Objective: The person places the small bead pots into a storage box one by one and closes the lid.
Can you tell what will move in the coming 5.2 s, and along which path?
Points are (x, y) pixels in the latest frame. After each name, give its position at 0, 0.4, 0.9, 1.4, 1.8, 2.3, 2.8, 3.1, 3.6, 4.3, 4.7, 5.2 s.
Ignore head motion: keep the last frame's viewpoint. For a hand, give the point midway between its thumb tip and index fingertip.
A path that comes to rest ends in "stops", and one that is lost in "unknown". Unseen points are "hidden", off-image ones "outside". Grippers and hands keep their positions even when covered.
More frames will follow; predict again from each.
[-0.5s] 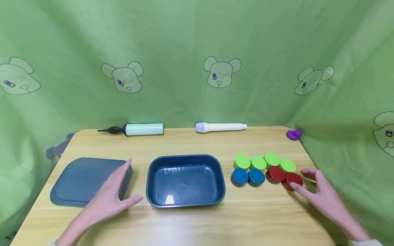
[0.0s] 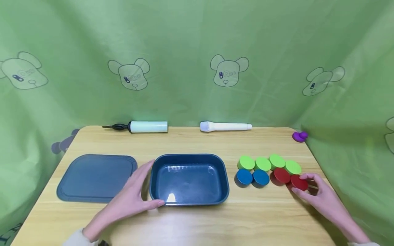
red bead pot: (299, 183) (300, 186) (301, 185) (288, 181) (265, 176) (236, 170) (208, 171) (195, 173) (179, 173) (170, 173) (166, 170) (166, 169)
right hand: (304, 183) (306, 185) (307, 184) (294, 180) (273, 175) (244, 170) (217, 172) (203, 174) (189, 174) (181, 175) (180, 172) (183, 169)

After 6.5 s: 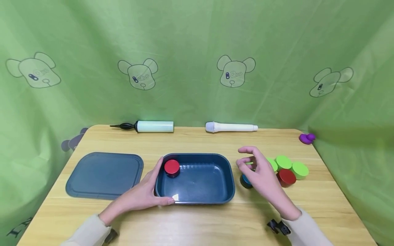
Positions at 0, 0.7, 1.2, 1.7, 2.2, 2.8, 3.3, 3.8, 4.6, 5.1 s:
red bead pot: (286, 178) (286, 178) (286, 178) (286, 178) (284, 176) (289, 176) (284, 174) (265, 171) (235, 162) (216, 162)
right hand: (246, 154) (281, 163) (294, 172) (293, 176) (289, 178) (297, 175) (292, 174) (274, 171) (244, 162) (225, 162)

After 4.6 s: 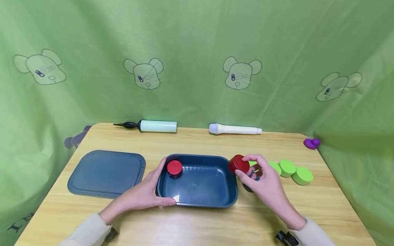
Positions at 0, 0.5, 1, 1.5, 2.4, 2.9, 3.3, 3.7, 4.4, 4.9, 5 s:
red bead pot: (239, 165) (220, 164) (205, 164) (196, 169) (193, 169) stops
right hand: (247, 166) (228, 165) (213, 165) (205, 170) (205, 171) (209, 167) (222, 167) (240, 169) (274, 174) (283, 179) (282, 181)

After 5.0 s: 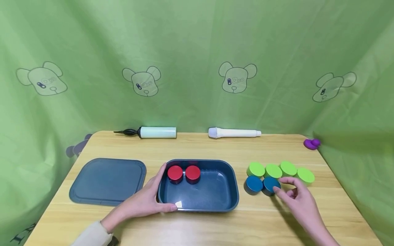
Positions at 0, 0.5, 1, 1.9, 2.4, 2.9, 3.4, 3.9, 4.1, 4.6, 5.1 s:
blue bead pot: (271, 186) (271, 186) (271, 186) (277, 186) (269, 182) (258, 175) (240, 172) (223, 172) (216, 174) (210, 175) (209, 175)
right hand: (283, 183) (279, 186) (277, 187) (284, 185) (278, 180) (267, 174) (248, 173) (231, 175) (225, 176) (219, 178) (219, 177)

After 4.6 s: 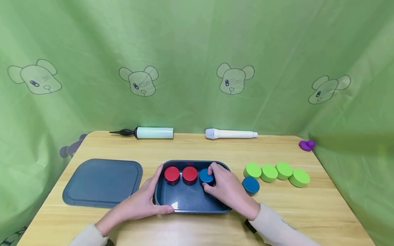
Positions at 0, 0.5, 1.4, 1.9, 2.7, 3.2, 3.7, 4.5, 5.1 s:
blue bead pot: (251, 185) (251, 185) (251, 185) (251, 185) (252, 186) (252, 185) (246, 177) (222, 182) (219, 181)
right hand: (216, 179) (216, 178) (226, 173) (251, 174) (258, 187) (258, 184) (253, 176) (228, 182) (227, 184)

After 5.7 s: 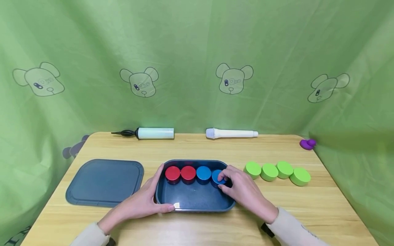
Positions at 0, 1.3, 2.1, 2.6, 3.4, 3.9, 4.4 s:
green bead pot: (300, 176) (300, 176) (300, 176) (301, 177) (303, 175) (289, 172) (248, 174)
right hand: (229, 183) (241, 173) (289, 172) (305, 175) (309, 173) (295, 171) (255, 177)

